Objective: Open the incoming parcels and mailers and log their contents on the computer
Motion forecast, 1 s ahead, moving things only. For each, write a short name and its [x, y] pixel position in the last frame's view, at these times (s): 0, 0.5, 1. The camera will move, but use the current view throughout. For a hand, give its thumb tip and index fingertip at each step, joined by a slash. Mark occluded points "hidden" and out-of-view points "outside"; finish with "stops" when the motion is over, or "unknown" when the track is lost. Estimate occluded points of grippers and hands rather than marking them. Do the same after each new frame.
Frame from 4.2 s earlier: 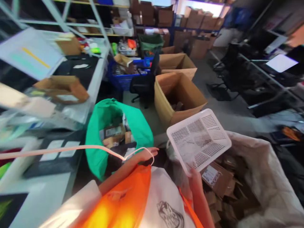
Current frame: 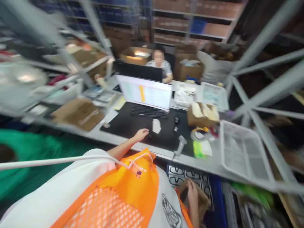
small open cardboard box: [80, 114] [76, 114] [73, 115]
left hand: [152, 122]/[151, 121] [74, 124]/[72, 121] [78, 125]/[80, 127]
right hand: [189, 181]/[187, 181] [161, 147]/[164, 147] [111, 147]/[118, 148]

